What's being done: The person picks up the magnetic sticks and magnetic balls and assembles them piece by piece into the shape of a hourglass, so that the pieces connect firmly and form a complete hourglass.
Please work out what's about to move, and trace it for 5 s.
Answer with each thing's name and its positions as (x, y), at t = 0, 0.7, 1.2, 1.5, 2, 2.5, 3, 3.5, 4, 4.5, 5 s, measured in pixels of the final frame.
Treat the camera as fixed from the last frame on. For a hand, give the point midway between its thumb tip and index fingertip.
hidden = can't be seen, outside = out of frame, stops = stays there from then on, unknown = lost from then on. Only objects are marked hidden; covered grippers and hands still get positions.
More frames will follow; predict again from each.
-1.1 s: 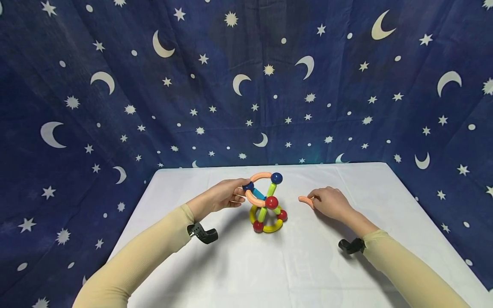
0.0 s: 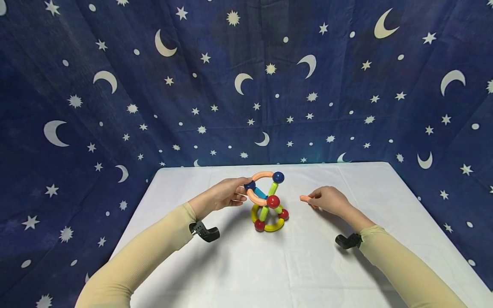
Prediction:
peach curved magnetic stick: (309, 200) (306, 201) (304, 193) (299, 190) (293, 189) (292, 189) (291, 189) (289, 189) (286, 188) (286, 189) hidden
right hand: (309, 202) (307, 203) (304, 195) (299, 190) (293, 192) (292, 191) (291, 189) (289, 191) stops

